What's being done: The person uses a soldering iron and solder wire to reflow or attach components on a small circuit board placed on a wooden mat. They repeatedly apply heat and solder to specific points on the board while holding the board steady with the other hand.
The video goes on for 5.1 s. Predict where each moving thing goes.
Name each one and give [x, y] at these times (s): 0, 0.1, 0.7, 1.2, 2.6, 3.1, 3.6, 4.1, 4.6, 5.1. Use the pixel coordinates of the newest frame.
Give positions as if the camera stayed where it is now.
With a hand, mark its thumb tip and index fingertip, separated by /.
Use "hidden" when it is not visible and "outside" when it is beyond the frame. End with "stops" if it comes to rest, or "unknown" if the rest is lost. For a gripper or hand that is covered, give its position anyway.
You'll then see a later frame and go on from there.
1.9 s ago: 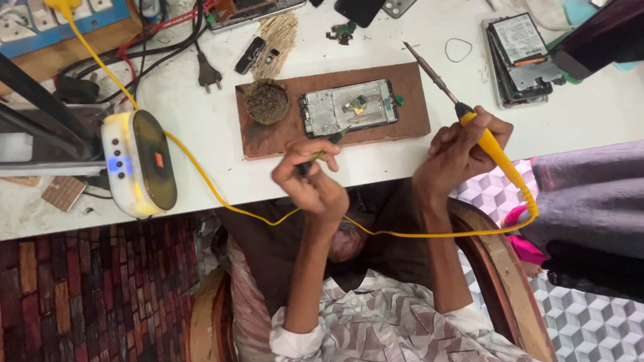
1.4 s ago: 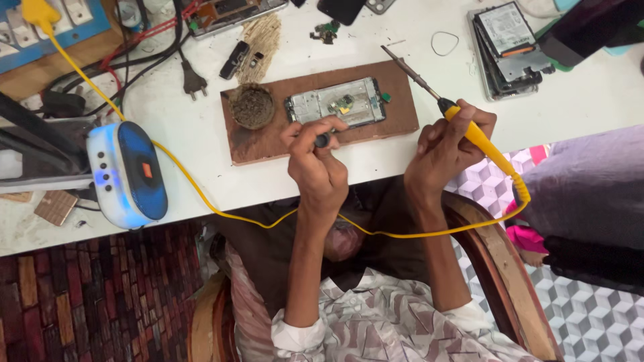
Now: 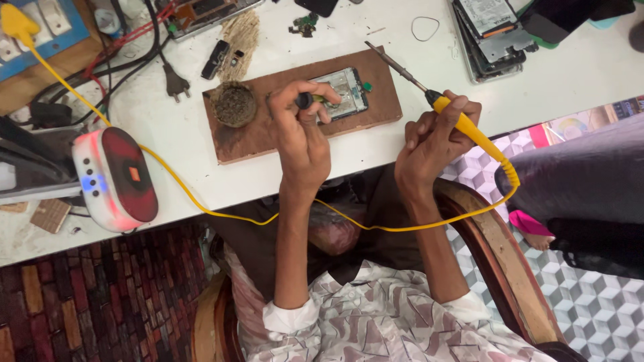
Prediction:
yellow soldering iron: [457, 119] [454, 119] [455, 118] [455, 119] [454, 130] [446, 132] [447, 132] [447, 129] [445, 126] [442, 126]
black and yellow screwdriver: [311, 100] [316, 103] [287, 85] [290, 91] [301, 80] [300, 84] [288, 82] [279, 88] stops
left hand: [310, 97]/[312, 86] [319, 101]/[322, 90] [280, 85]/[284, 69] [286, 89]/[288, 73] [303, 76]/[307, 54] [302, 83]/[308, 60] [288, 81]/[292, 57] [279, 88]/[274, 55] [286, 89]/[280, 54] [284, 91]/[274, 53]
right hand: [463, 103]/[447, 104] [461, 103]/[445, 104] [460, 104]/[445, 105] [461, 107]/[446, 103] [460, 114]/[443, 119] [452, 114]/[436, 121] [448, 108]/[434, 123] [450, 107]/[435, 121] [448, 103]/[430, 119] [446, 104]/[429, 120]

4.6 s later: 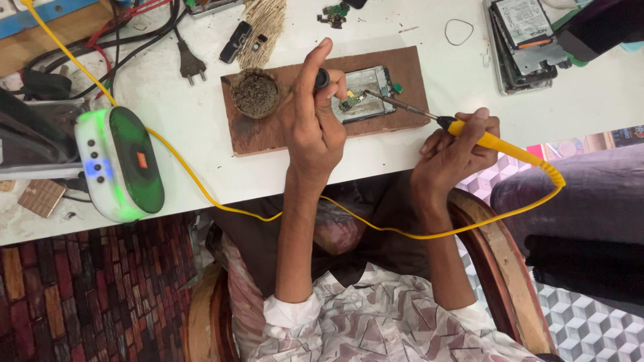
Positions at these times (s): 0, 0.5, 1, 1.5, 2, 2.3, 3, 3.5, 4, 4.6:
yellow soldering iron: [477, 136] [474, 135] [478, 131] [479, 130] [479, 129] [480, 136] [454, 160] [393, 190] [405, 188] [393, 197]
black and yellow screwdriver: [324, 80] [321, 78] [318, 76] [315, 75] [313, 75] [312, 75] [305, 77] stops
left hand: [321, 81]/[324, 43] [318, 82]/[319, 41] [318, 79]/[319, 43] [312, 79]/[315, 44] [309, 79]/[314, 42] [307, 80]/[312, 42] [305, 77]/[305, 47] [301, 74]/[301, 41] [297, 78]/[296, 49] [301, 78]/[299, 46]
right hand: [485, 113]/[461, 126] [482, 113]/[459, 127] [488, 111]/[465, 124] [486, 108]/[467, 123] [483, 108]/[462, 124] [488, 114]/[467, 127] [458, 139]/[447, 146] [390, 172]/[395, 182] [398, 165]/[403, 183] [385, 173]/[394, 190]

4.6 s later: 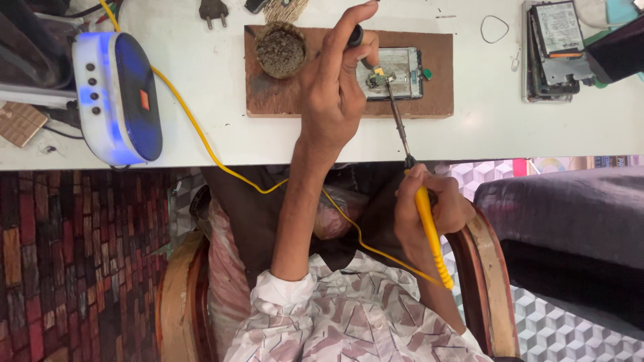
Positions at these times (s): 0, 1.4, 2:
yellow soldering iron: [419, 191] [500, 147] [488, 150]
left hand: [348, 45]/[366, 6] [358, 37]/outside [368, 14]/outside
right hand: [414, 165]/[419, 184] [509, 124]/[490, 140] [497, 129]/[482, 143]

